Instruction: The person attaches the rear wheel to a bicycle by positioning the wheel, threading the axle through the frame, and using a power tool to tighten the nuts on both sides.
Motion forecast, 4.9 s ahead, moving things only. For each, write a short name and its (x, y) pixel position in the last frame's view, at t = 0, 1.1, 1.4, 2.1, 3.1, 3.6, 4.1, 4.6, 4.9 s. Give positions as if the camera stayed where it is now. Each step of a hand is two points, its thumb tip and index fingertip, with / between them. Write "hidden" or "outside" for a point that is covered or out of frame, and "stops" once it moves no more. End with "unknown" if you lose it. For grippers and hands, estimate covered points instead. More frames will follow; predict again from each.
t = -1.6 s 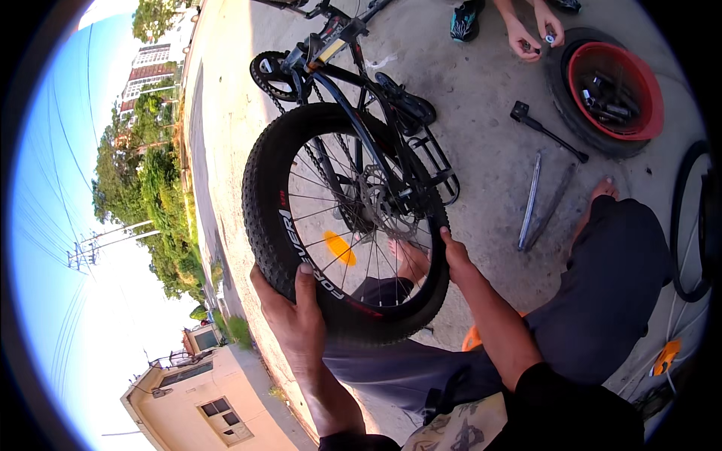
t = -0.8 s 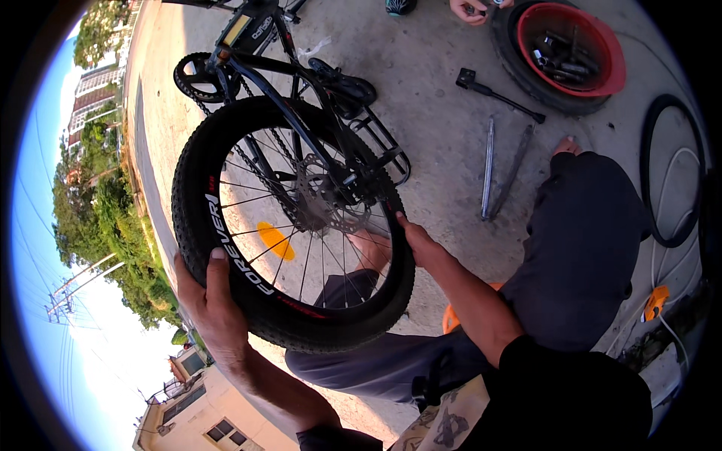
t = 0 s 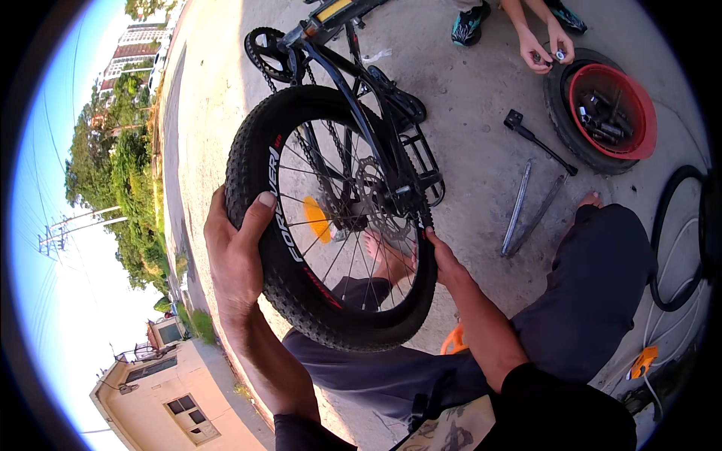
left hand: (263, 194)/(254, 181) (297, 278)/(244, 218) (273, 248)/(230, 194) (255, 197)/(249, 151) (260, 143)/(263, 123) (254, 153)/(215, 145) (257, 170)/(241, 146) (264, 149)/(248, 136) (288, 230)/(229, 192)

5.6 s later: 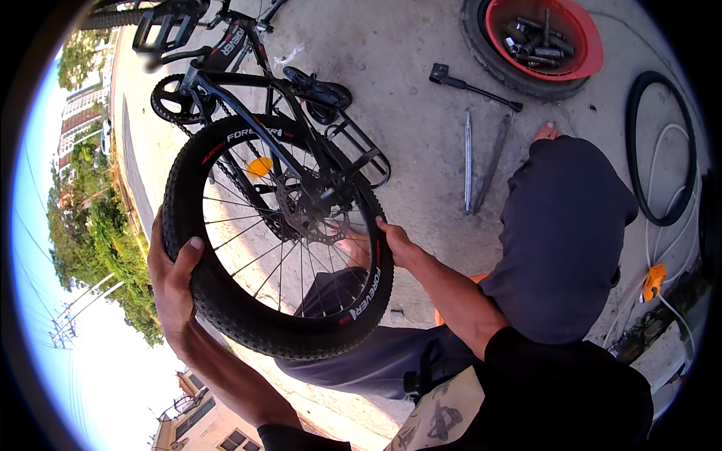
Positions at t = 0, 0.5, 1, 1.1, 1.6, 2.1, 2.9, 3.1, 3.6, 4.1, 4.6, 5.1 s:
left hand: (197, 242)/(179, 203) (192, 235)/(182, 197) (226, 267)/(158, 258) (245, 276)/(170, 274) (208, 265)/(174, 249) (204, 255)/(172, 233) (243, 297)/(178, 273) (274, 310)/(210, 306) (270, 310)/(238, 295) (236, 310)/(219, 281) (345, 253)/(348, 248) (373, 248)/(376, 245)
right hand: (378, 217)/(355, 231) (377, 211)/(359, 226) (380, 220)/(368, 232) (379, 221)/(367, 232) (381, 212)/(363, 225) (377, 216)/(359, 228) (380, 221)/(364, 236) (384, 210)/(373, 230) (380, 215)/(358, 228) (405, 214)/(377, 235) (395, 229)/(375, 242) (395, 236)/(372, 246)

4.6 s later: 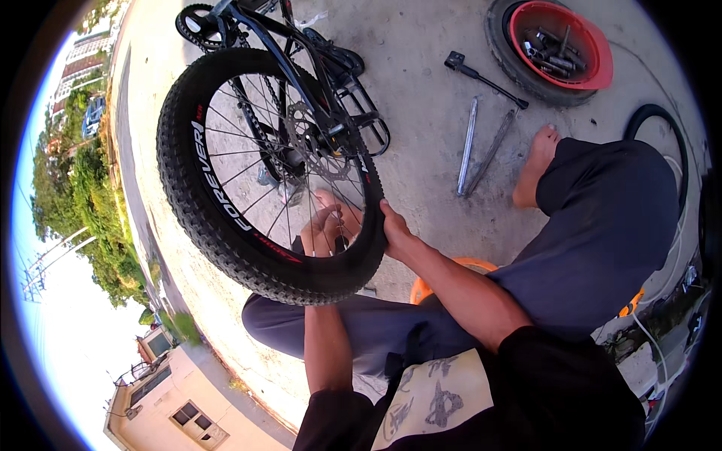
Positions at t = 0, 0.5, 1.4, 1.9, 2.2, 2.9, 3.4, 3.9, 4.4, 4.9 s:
black rear bicycle wheel with knobby tire: (272, 175) (274, 174) (275, 174) (290, 159) (335, 127) (350, 115) (339, 134) (333, 141) (318, 148) (304, 154)
left hand: (334, 212)/(337, 209) (363, 212)/(367, 209) (363, 205)/(368, 206) (347, 215)/(344, 200) (372, 224)/(381, 217) (400, 215)/(416, 225) (394, 232)/(413, 247) (393, 243)/(402, 240) (406, 263)/(370, 227) (409, 248)/(363, 220)
right hand: (386, 199)/(364, 210) (386, 205)/(361, 212) (387, 198)/(360, 204) (390, 196)/(370, 201) (392, 200)/(383, 205) (410, 263)/(415, 235) (400, 247)/(402, 230) (391, 257)/(391, 239) (376, 268)/(388, 235) (385, 270)/(381, 213)

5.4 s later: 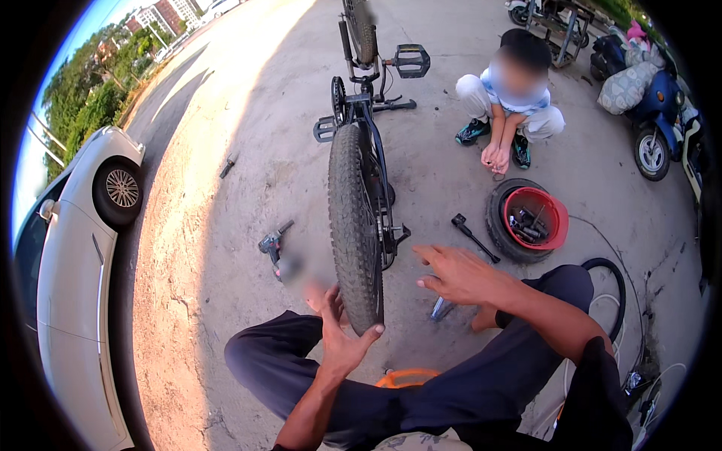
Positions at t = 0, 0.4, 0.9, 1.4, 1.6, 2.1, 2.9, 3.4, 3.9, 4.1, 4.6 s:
black rear bicycle wheel with knobby tire: (358, 229) (362, 219) (377, 233) stops
left hand: (382, 323)/(342, 288) (310, 210)/(320, 189) (335, 241)/(345, 236) (343, 243)/(348, 241) (350, 230)/(352, 235) (355, 229)/(355, 227) (342, 238)/(344, 237) (344, 240)/(345, 238) (345, 238)/(347, 238) (343, 236)/(345, 234) (347, 233)/(349, 233)
right hand: (426, 282)/(421, 250) (412, 243)/(411, 231) (410, 237)/(417, 235) (427, 241)/(423, 239) (430, 238)/(423, 235) (420, 233)/(416, 225) (409, 238)/(416, 240) (409, 241)/(417, 242) (413, 239)/(419, 240) (414, 243)/(421, 244) (431, 239)/(427, 237)

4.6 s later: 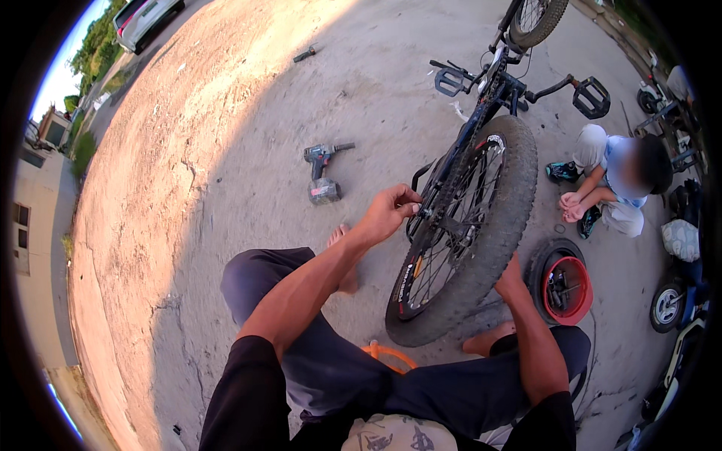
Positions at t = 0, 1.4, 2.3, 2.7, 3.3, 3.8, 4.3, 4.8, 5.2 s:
black rear bicycle wheel with knobby tire: (466, 231) (466, 231) (435, 214) (445, 220) (476, 235) stops
cordless impact wrench: (319, 170) (319, 170) (319, 170) (319, 170) (319, 170) (318, 172) (320, 178) (309, 196) (267, 125)
left hand: (418, 201)/(419, 202) (407, 201)/(408, 205) (418, 183)/(420, 182) (455, 226)/(459, 203) (297, 111)/(305, 105) (322, 179)/(313, 182) (325, 173)/(317, 178) (309, 181)/(314, 194) (271, 112)/(278, 129)
right hand: (489, 255)/(486, 250) (471, 242)/(475, 247) (500, 245)/(503, 240) (567, 281)/(568, 275) (521, 266)/(521, 251) (507, 266)/(505, 253) (506, 274)/(503, 263) (502, 264)/(498, 262) (504, 253)/(503, 252)

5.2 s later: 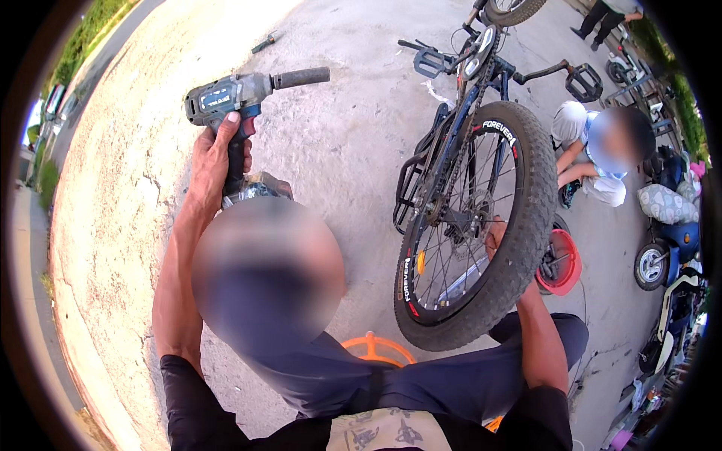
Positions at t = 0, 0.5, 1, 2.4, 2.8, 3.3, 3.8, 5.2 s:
cordless impact wrench: (233, 130) (314, 201) (321, 212) (314, 203) stops
left hand: (238, 114)/(246, 132) (319, 198)/(317, 217) (332, 196)/(331, 216) (328, 208)/(321, 211) (328, 207)/(322, 211) (328, 208)/(321, 212) (330, 209)/(323, 209) (338, 213)/(327, 214)
right hand: (496, 235)/(494, 234) (492, 240)/(490, 236) (488, 241)/(486, 237) (462, 239)/(457, 233) (459, 238)/(453, 232) (461, 238)/(457, 235) (467, 237)/(464, 232) (466, 234)/(463, 233)

